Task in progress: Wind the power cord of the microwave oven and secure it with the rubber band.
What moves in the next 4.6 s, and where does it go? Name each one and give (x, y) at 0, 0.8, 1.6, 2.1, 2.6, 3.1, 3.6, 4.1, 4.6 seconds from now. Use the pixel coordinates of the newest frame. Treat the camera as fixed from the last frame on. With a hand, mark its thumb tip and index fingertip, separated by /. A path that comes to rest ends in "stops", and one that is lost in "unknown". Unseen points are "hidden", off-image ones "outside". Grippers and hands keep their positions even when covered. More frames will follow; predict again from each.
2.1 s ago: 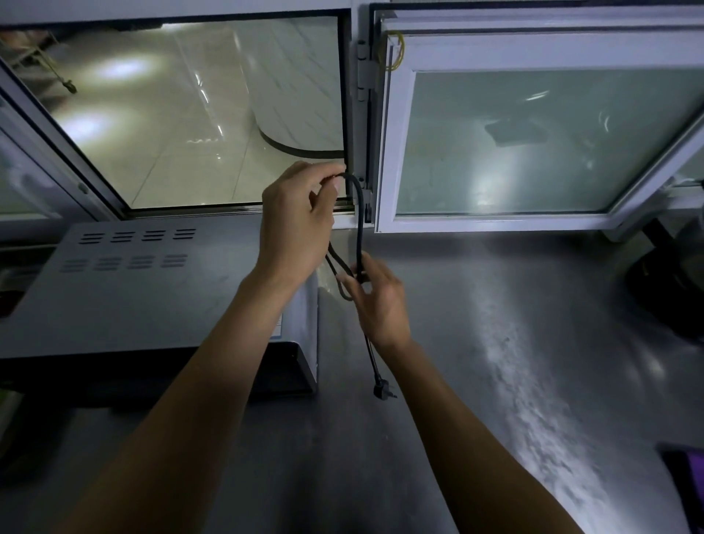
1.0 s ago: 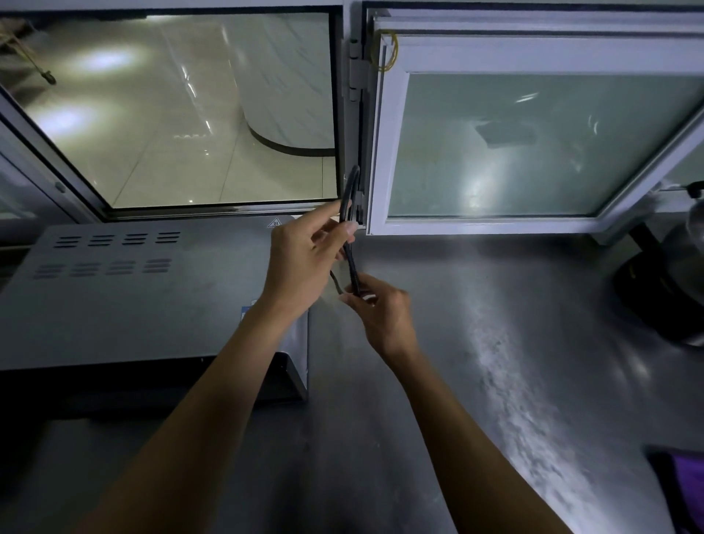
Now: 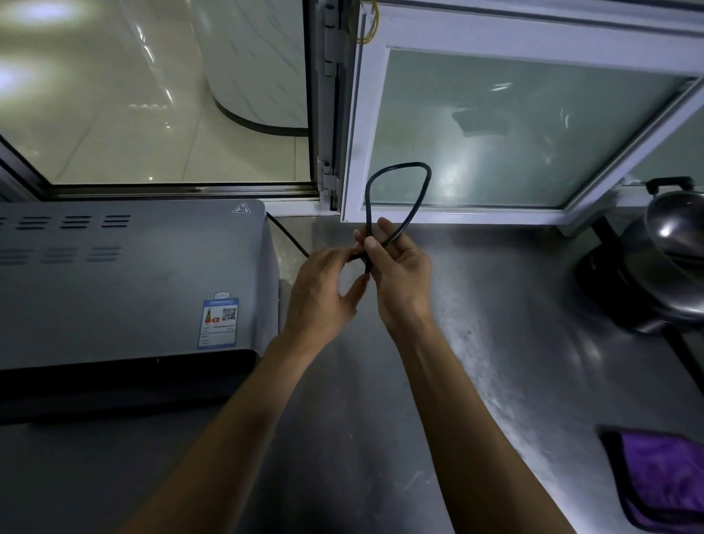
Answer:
black power cord: (372, 239) (348, 248) (347, 253) (350, 245) (351, 258) (349, 252) (346, 240) (349, 237) (362, 223)
left hand: (366, 273)/(360, 248) (333, 259)/(339, 261) (324, 268)/(343, 268) (331, 249)/(346, 245) (335, 240)/(349, 227) (339, 246)/(354, 229) (334, 229)/(345, 213) (319, 253)/(315, 216) (346, 254)/(344, 227)
right hand: (368, 245)/(374, 225) (386, 253)/(411, 218) (366, 246)/(361, 211) (369, 249)/(371, 252) (333, 275)/(345, 260) (323, 272)/(342, 246) (327, 252)/(335, 243) (336, 238)/(347, 235) (356, 223)/(357, 228)

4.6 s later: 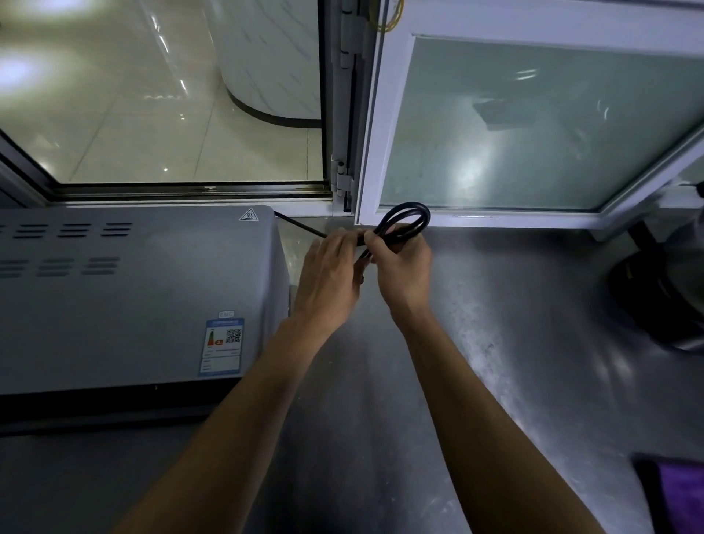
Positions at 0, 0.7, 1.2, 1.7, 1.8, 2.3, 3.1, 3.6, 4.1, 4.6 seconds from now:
black power cord: (380, 233) (382, 229) (375, 240) (369, 216) (362, 215) (348, 199) (332, 132) (333, 136) (328, 148) (342, 174)
yellow rubber band: (387, 13) (387, 13) (387, 13) (387, 13) (387, 13) (387, 13) (391, 4) (388, 8) (369, 48) (406, 152)
left hand: (361, 266)/(359, 237) (348, 256)/(357, 242) (349, 259)/(352, 256) (345, 240)/(350, 236) (344, 240)/(349, 235) (337, 227)/(340, 230) (325, 166)/(331, 171) (327, 169)/(332, 178) (325, 177)/(333, 180) (337, 198)/(341, 207)
right hand: (372, 235)/(373, 239) (369, 230)/(379, 232) (385, 216)/(403, 208) (370, 184)/(394, 179) (362, 177)/(388, 178) (350, 159)/(378, 129) outside outside/(399, 10) (382, 17)/(379, 32) (417, 130)/(409, 147)

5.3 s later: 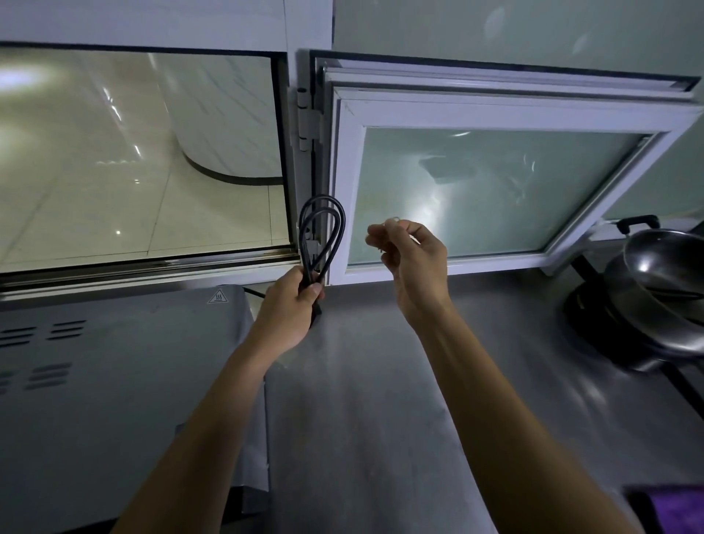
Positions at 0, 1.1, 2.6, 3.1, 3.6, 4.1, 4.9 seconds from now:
black power cord: (316, 260) (323, 270) (341, 299) (331, 271) (329, 278) stops
yellow rubber band: (392, 224) (386, 230) hidden (330, 266) (336, 276) (332, 275) (334, 293)
left hand: (313, 282)/(321, 289) (318, 290)/(325, 294) (318, 315)/(334, 301) (317, 293)/(325, 287) (318, 294)/(323, 296) (319, 297)/(328, 275) (315, 297)/(328, 272)
right hand: (388, 225)/(388, 231) (387, 242)/(386, 223) (349, 278)/(368, 273) (363, 254)/(343, 267) (345, 304)/(337, 298) (343, 301)/(331, 296) (350, 324)/(339, 334)

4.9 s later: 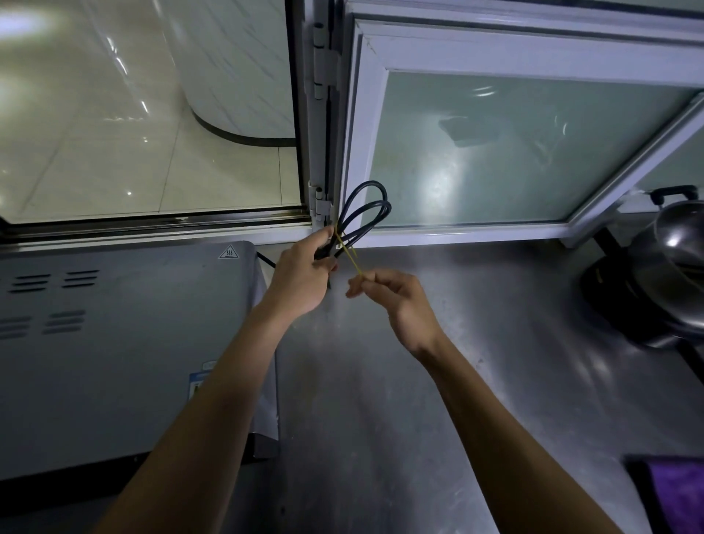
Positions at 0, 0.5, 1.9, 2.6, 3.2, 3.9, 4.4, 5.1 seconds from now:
black power cord: (343, 238) (341, 245) (344, 244) (356, 254) (365, 267) (364, 267) (347, 237) (338, 231)
yellow rubber band: (348, 252) (339, 256) (380, 249) (377, 249) (378, 265) (359, 268) (343, 241) (336, 234)
left hand: (328, 257)/(341, 232) (327, 264)/(337, 233) (327, 265)/(341, 242) (336, 271)/(352, 248) (336, 279)/(359, 254) (335, 277)/(353, 255) (332, 261)/(344, 237) (329, 258)/(339, 255)
right hand: (363, 285)/(351, 294) (347, 287)/(344, 303) (390, 257)/(397, 230) (404, 229)/(399, 230) (407, 228)/(402, 256) (405, 223)/(391, 246) (381, 248)/(381, 238) (350, 242)/(347, 237)

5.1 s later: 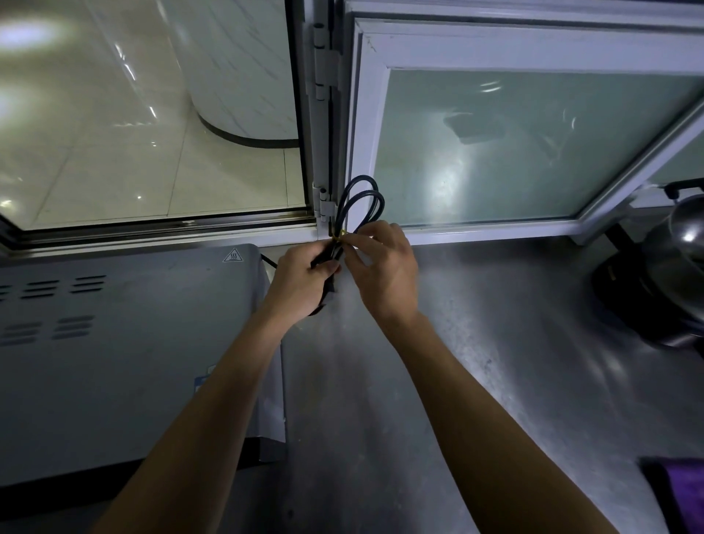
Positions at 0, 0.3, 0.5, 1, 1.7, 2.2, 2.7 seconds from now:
black power cord: (342, 232) (337, 235) (338, 239) (350, 255) (368, 297) (354, 306) (333, 303)
yellow rubber band: (340, 236) (331, 240) (334, 247) (343, 261) (357, 294) (348, 306) (333, 301)
left hand: (333, 260)/(343, 256) (335, 253)/(348, 245) (334, 260)/(349, 250) (340, 274)/(348, 271) (338, 303)/(357, 299) (337, 324)/(343, 298) (332, 317)/(324, 301)
right hand: (354, 243)/(350, 238) (343, 251)/(341, 247) (349, 252)/(348, 245) (394, 243)/(398, 235) (403, 308)/(405, 301) (384, 323)/(386, 322) (362, 328)/(359, 322)

